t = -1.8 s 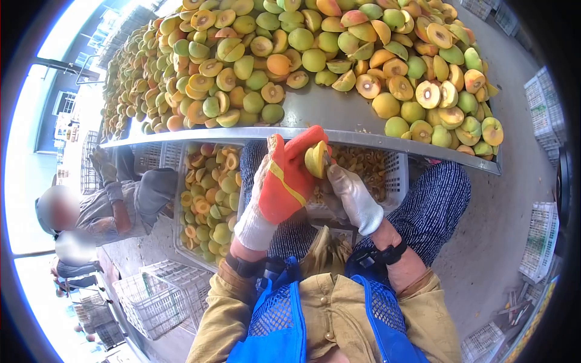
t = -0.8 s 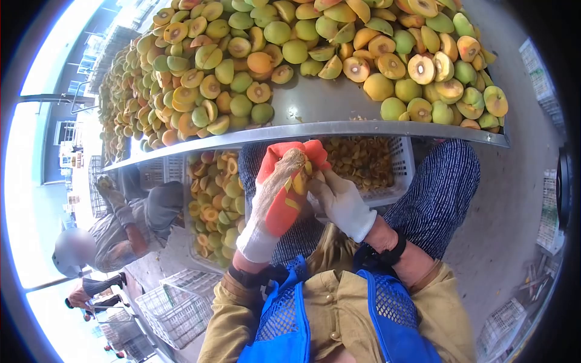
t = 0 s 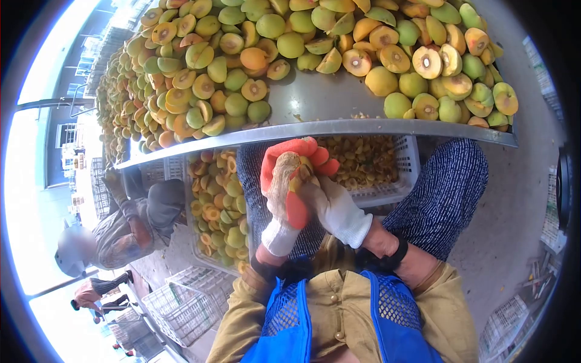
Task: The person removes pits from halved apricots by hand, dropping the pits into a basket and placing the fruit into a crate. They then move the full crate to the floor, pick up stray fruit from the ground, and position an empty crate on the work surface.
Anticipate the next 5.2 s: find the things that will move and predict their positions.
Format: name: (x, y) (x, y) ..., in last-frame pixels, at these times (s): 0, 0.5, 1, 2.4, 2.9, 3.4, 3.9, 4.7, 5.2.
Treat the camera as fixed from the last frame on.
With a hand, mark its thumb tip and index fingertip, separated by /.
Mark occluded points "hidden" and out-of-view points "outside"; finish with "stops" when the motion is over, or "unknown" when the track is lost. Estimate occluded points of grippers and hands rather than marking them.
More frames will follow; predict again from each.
left hand: (295, 158)/(304, 148) (281, 151)/(305, 137) (300, 150)/(304, 141) (308, 164)/(319, 155) (302, 156)/(309, 143) (330, 167)/(327, 153) (312, 159)/(319, 154) (337, 143)/(338, 140) (381, 153)/(371, 145)
right hand: (304, 184)/(303, 176) (309, 178)/(311, 181) (311, 178)/(310, 176) (327, 178)/(321, 207) (326, 164)/(311, 192) (325, 172)/(329, 206) (323, 173)/(329, 201) (356, 162)/(352, 172) (369, 189)/(366, 187)

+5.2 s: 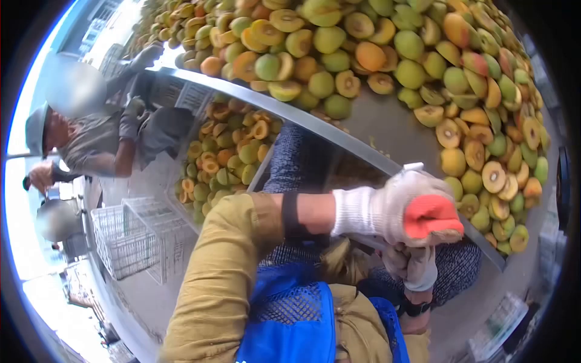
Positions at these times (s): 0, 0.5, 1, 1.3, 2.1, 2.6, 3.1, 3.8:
orange apricot half: (428, 115) (428, 115) (428, 115) (428, 115) (428, 115) (428, 115) (419, 139) (399, 177)
metal pitting tool: hidden hidden hidden (391, 211) (374, 199) (358, 212) (362, 209) (441, 199)
left hand: (452, 247)/(448, 234) (451, 240)/(460, 228) (436, 242)/(430, 238) (295, 148)/(345, 165) (271, 133)/(275, 124) (347, 156)/(361, 134) (481, 134)/(497, 124) (423, 202)/(428, 172)
right hand: (403, 249)/(394, 241) (438, 238)/(413, 249) (424, 247)/(402, 274) (401, 210)/(382, 226) (376, 199)/(360, 213) (357, 215)/(349, 222) (355, 219)/(353, 220) (425, 204)/(427, 199)

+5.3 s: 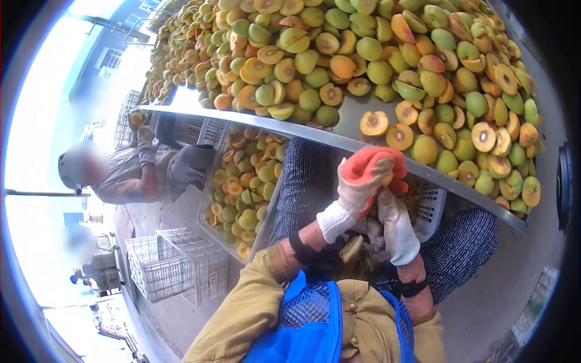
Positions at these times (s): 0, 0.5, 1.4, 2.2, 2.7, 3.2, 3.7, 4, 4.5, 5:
orange apricot half: (385, 179) (398, 188) hidden hidden hidden hidden hidden hidden hidden hidden
orange apricot half: (374, 123) (374, 123) (374, 123) (374, 123) (378, 123) (361, 147) (341, 172) (340, 180) (348, 183) (347, 186)
metal pitting tool: (385, 189) (395, 204) (367, 195) (347, 198) (350, 190) (406, 171) (379, 176) (343, 190) (353, 190) (369, 192)
left hand: (388, 157)/(394, 155) (374, 152)/(390, 161) (237, 152)/(233, 143) (254, 138)/(248, 135) (359, 108)/(370, 94) (381, 174)/(381, 159) (314, 152)/(337, 146) (326, 165)/(343, 156) (340, 173)/(355, 160) (351, 171)/(351, 164)
right hand: (387, 188)/(372, 209) (411, 199)/(396, 227) (375, 187)/(369, 208) (354, 192)/(345, 211) (346, 200)/(346, 212) (390, 183)/(393, 171) (366, 193)/(365, 199) (339, 198)/(345, 198) (347, 197)/(351, 198) (367, 204)/(367, 209)

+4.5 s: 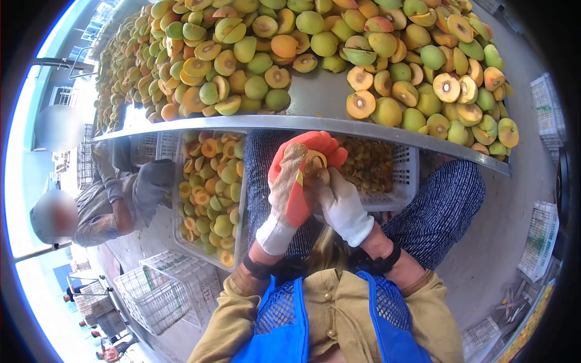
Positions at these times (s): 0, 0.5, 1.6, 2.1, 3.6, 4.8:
orange apricot half: (313, 163) (315, 167) (330, 168) hidden hidden (200, 185)
metal pitting tool: (320, 170) (338, 167) (332, 174) hidden hidden (345, 174)
left hand: (301, 154)/(315, 137) (313, 149)/(312, 142) (328, 145)/(340, 145) (336, 156)/(343, 150) (317, 145)/(320, 141) (171, 182)/(187, 161)
right hand: (315, 178)/(320, 179) (339, 180)/(340, 186) (327, 184)/(332, 176) (329, 189)/(327, 183) (332, 162)/(334, 180) (352, 167)/(354, 195)

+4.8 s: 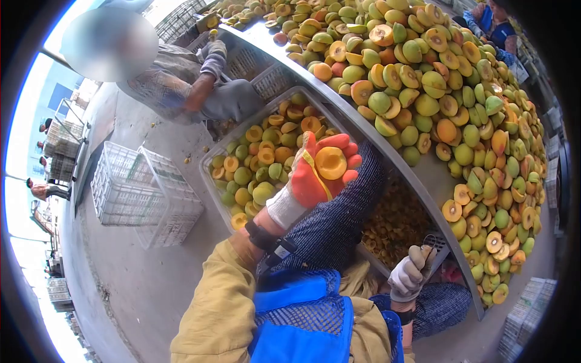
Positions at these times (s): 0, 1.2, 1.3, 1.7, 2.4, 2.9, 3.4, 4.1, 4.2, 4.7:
orange apricot half: (330, 163) (311, 125) stops
metal pitting tool: (428, 249) (408, 236) (408, 238) (407, 242) (410, 249) (407, 247) (404, 243) (455, 222) (461, 210) hidden
left hand: (308, 134)/(344, 137) (290, 118)/(295, 108) (273, 159)/(273, 148) (294, 188)/(293, 184) (273, 173)/(274, 167) (262, 160)/(265, 156) (275, 190)/(278, 186) (213, 227)/(211, 222) (193, 228)/(188, 221) (168, 216)/(161, 208)
right hand: (436, 248)/(424, 265) (416, 234)/(406, 247) (415, 237)/(406, 249) (415, 240)/(405, 253) (421, 244)/(404, 256) (416, 242)/(402, 253) (414, 240)/(399, 248) (451, 222)/(458, 219) (456, 209)/(466, 203) (462, 213)/(470, 203)

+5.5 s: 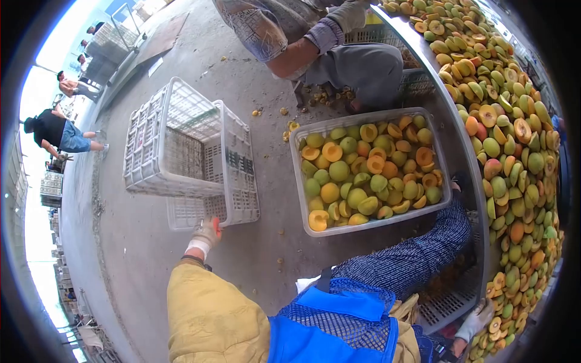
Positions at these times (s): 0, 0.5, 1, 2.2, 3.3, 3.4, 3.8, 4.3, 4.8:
stack of empty white slotted crates: (191, 156) (196, 280) (209, 287) stops
left hand: (218, 229)/(216, 224) (266, 327)/(260, 322) (280, 266)/(277, 266) (307, 197)/(300, 196) (310, 198)/(303, 192) (310, 198)/(303, 192) (309, 197)/(302, 189) (310, 198)/(303, 193) (309, 201)/(301, 198)
right hand: (483, 301)/(490, 300) (481, 303)/(488, 300) (481, 303)/(490, 300) (488, 303)/(493, 302) (454, 360)/(459, 349) (448, 359)/(458, 346) (477, 283)/(476, 276) (499, 235)/(494, 235) (469, 196)/(463, 194)

